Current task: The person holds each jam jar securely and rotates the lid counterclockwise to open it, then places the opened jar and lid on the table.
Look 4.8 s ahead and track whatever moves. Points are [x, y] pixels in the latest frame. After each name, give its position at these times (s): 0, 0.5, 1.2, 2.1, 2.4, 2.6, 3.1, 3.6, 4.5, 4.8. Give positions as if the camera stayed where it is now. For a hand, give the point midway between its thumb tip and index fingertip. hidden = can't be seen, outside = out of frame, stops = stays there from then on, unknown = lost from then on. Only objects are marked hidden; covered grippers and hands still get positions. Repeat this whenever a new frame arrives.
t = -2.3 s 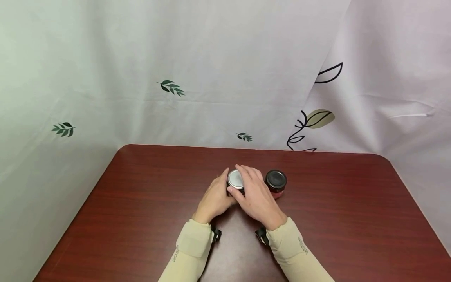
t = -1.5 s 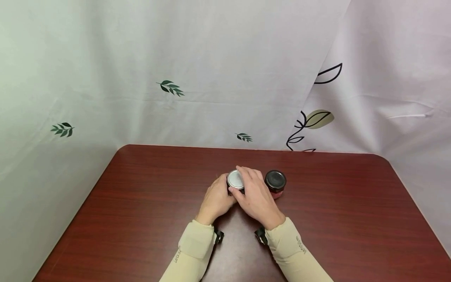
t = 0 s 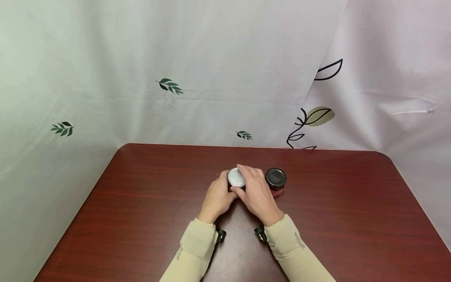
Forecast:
glass jar of dark jam: [237, 187] [236, 186] [234, 181] [230, 179] stops

